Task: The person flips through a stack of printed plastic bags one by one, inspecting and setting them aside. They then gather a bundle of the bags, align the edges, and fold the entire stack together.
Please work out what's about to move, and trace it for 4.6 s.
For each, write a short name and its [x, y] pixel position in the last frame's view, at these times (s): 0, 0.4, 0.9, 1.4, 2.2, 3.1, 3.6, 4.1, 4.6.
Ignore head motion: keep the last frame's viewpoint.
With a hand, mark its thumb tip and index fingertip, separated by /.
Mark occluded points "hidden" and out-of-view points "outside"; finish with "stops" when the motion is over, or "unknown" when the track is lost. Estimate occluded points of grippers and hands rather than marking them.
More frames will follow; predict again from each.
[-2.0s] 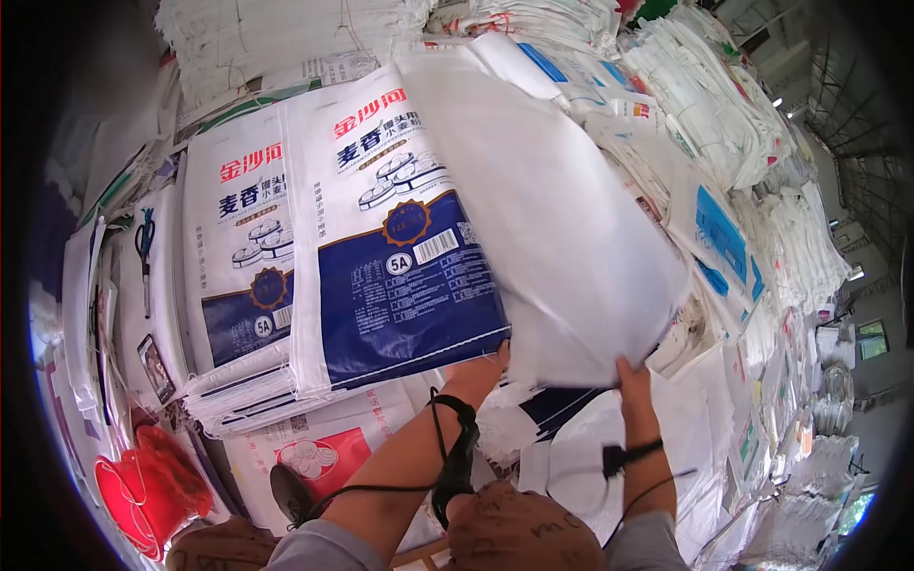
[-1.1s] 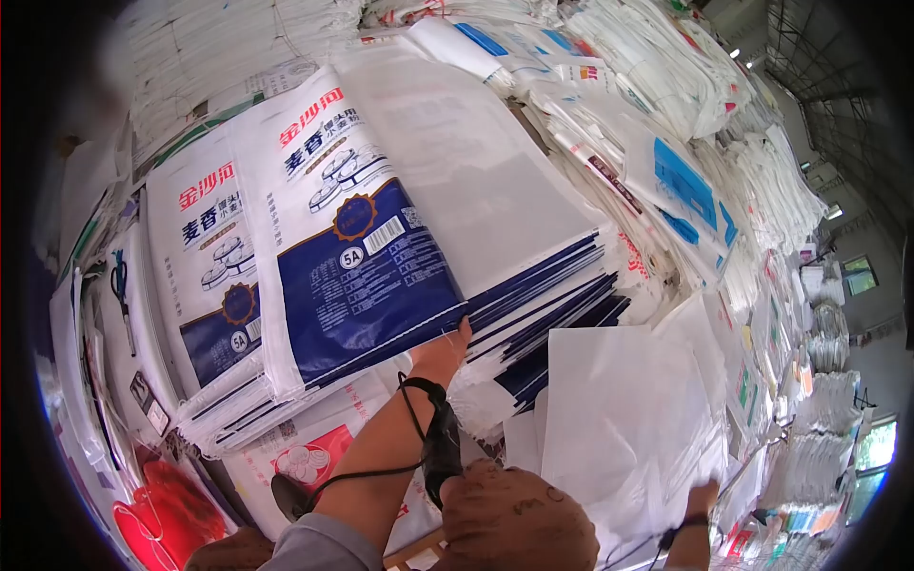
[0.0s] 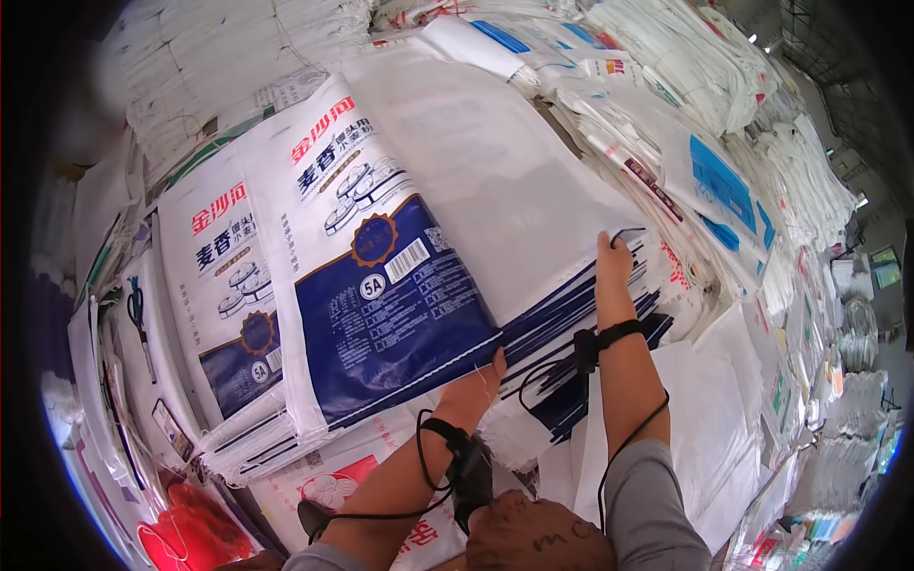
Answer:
bundle of printed flour bags: [371, 257] [360, 376] [365, 264] [370, 261] [370, 260] [368, 262] [343, 406] [367, 262] [371, 257]
blue and white flour bag: [493, 193] [370, 224] [357, 250] hidden hidden hidden hidden hidden hidden
blue and white flour bag: hidden [496, 190] [496, 190] [497, 192] [491, 191] [495, 190] [367, 226] [365, 247] hidden
left hand: [503, 353]/[485, 344] [505, 373]/[493, 347] [507, 370]/[494, 346] [503, 354]/[485, 337] [501, 354]/[483, 340] [500, 355]/[482, 338] [480, 358]/[457, 345] [501, 357]/[481, 336] [498, 356]/[477, 339]
right hand: [597, 232]/[599, 243] [369, 347]/[344, 325] [381, 418]/[357, 402] [605, 253]/[616, 261] [616, 241]/[620, 246] [617, 230]/[618, 236] [350, 389]/[331, 368] [548, 253]/[549, 245] [625, 259]/[642, 253]

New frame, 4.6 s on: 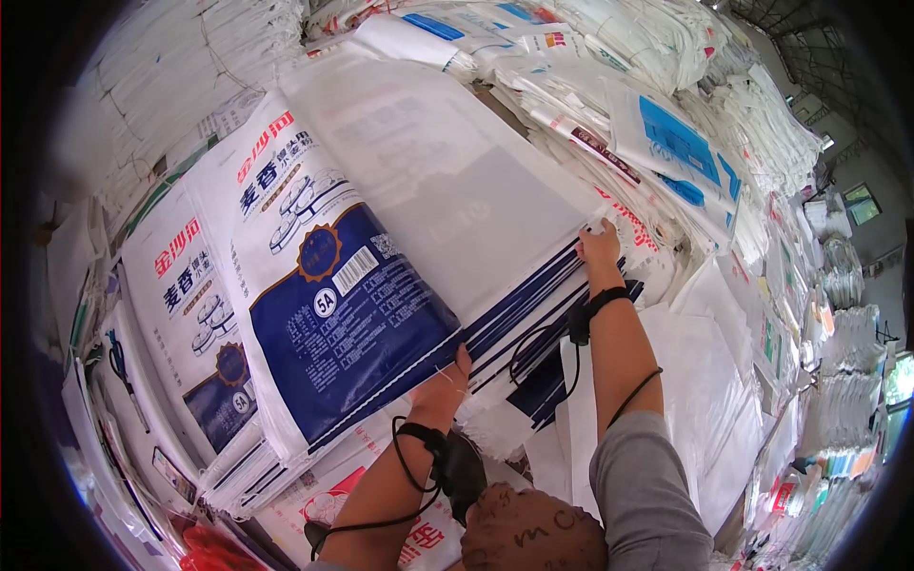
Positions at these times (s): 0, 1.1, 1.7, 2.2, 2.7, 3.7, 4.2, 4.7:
bundle of printed flour bags: [321, 271] [325, 274] [324, 279] [327, 265] [329, 263] [320, 403] [325, 273] [327, 268]
blue and white flour bag: [450, 186] [436, 179] [312, 254] hidden hidden hidden hidden hidden
blue and white flour bag: hidden hidden [460, 192] [453, 187] [454, 183] [325, 228] [318, 262] hidden
left hand: [463, 350]/[440, 336] [465, 358]/[446, 337] [452, 363]/[448, 342] [463, 354]/[442, 340] [462, 351]/[443, 341] [463, 366]/[449, 348] [434, 366]/[429, 354] [456, 368]/[450, 349]
right hand: [582, 231]/[601, 222] [531, 192]/[528, 195] [340, 424]/[311, 403] [598, 225]/[609, 216] [607, 216]/[610, 213] [301, 367]/[272, 330] [437, 282]/[429, 270] [594, 232]/[600, 232]

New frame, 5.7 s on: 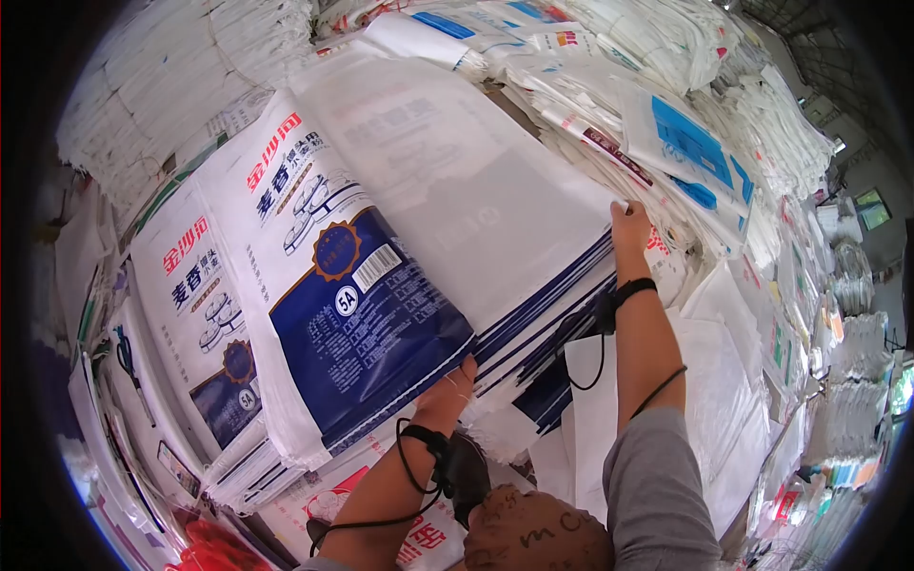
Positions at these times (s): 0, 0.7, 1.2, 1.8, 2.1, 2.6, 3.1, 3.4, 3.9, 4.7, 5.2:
bundle of printed flour bags: [338, 268] [315, 443] [338, 266] [341, 267] [342, 269] [339, 272] [331, 282] [338, 277] [339, 277] hidden hidden
blue and white flour bag: [464, 193] [332, 249] [338, 255] hidden hidden hidden hidden hidden hidden hidden hidden
blue and white flour bag: hidden [475, 194] [475, 194] [471, 192] [460, 194] [381, 169] [319, 274] [337, 267] hidden hidden hidden
blue and white flour bag: hidden hidden hidden hidden hidden [483, 200] [483, 200] [468, 203] [473, 201] [334, 265] hidden
right hand: [603, 210]/[619, 207] [332, 425]/[303, 395] [513, 239]/[511, 226] [615, 225]/[610, 232] [606, 218]/[602, 228] [407, 257]/[394, 247] [356, 425]/[337, 414] [593, 240]/[592, 235] [607, 230]/[605, 235] [329, 465]/[315, 452] [550, 235]/[546, 226]

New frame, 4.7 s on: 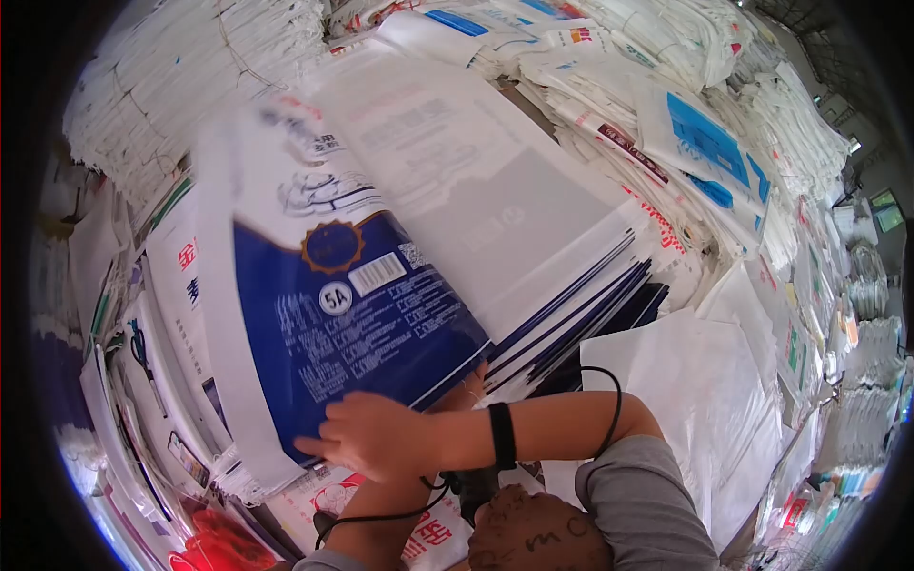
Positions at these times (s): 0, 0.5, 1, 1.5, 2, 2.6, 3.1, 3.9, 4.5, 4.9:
bundle of printed flour bags: hidden hidden [352, 275] [353, 274] [352, 275] [357, 278] [350, 280] [334, 287] [495, 195] [461, 233]
blue and white flour bag: [478, 193] [478, 193] [482, 193] [481, 194] [474, 185] [342, 260] hidden hidden hidden hidden
right hand: [333, 457]/[320, 444] [563, 232]/[559, 223] [624, 244]/[623, 240] [628, 237]/[625, 238] [573, 211]/[574, 215] [407, 430]/[374, 413] [429, 402]/[386, 385] [395, 359]/[368, 325] [616, 209]/[613, 198] [610, 275]/[600, 270]

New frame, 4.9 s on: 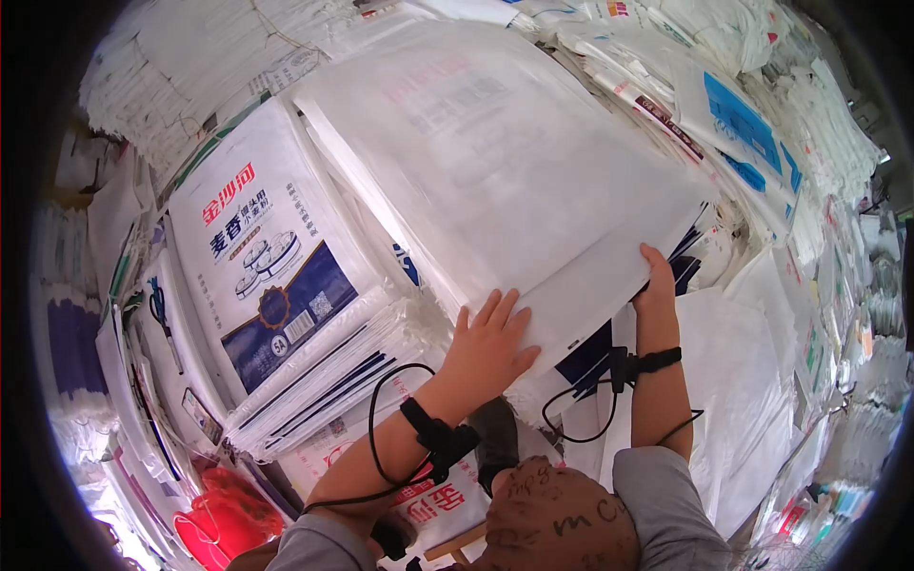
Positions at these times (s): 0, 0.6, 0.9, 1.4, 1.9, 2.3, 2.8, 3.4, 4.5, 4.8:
bundle of printed flour bags: [500, 186] [516, 145] hidden hidden hidden hidden hidden hidden [384, 566] [368, 525]
left hand: [535, 352]/[526, 311] [481, 406]/[464, 354] [305, 521]/[170, 411] unknown
right hand: [646, 241]/[635, 236] [684, 144]/[695, 127] unknown

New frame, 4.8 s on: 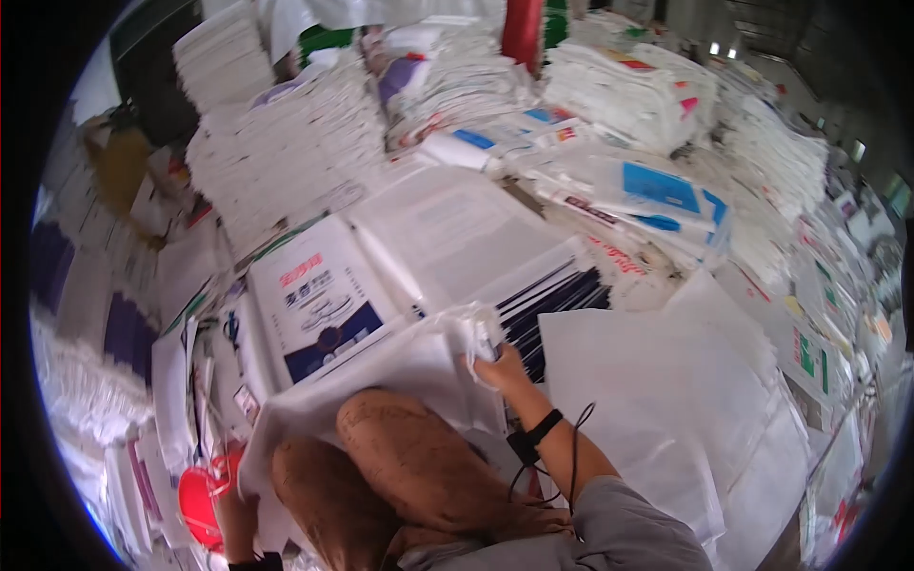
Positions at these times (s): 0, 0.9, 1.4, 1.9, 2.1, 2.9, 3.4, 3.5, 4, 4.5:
bundle of printed flour bags: [371, 374] [373, 375] [358, 381] [311, 422] [302, 414] [296, 427] [292, 423] [296, 427] [312, 409] [314, 423]
left hand: [251, 501]/[234, 488] [452, 362]/[445, 327] [302, 405]/[296, 397] [229, 509]/[224, 504] [223, 510]/[218, 506] [253, 531]/[240, 512] [259, 503]/[243, 487] [264, 490]/[248, 473] [264, 427]/[261, 415] [250, 455]/[253, 442]
right hand: [466, 362]/[475, 343] [469, 374]/[475, 344] [476, 357]/[479, 337] [476, 348]/[481, 327] [493, 334]/[499, 315] [498, 334]/[502, 316] [497, 338]/[503, 318] stops

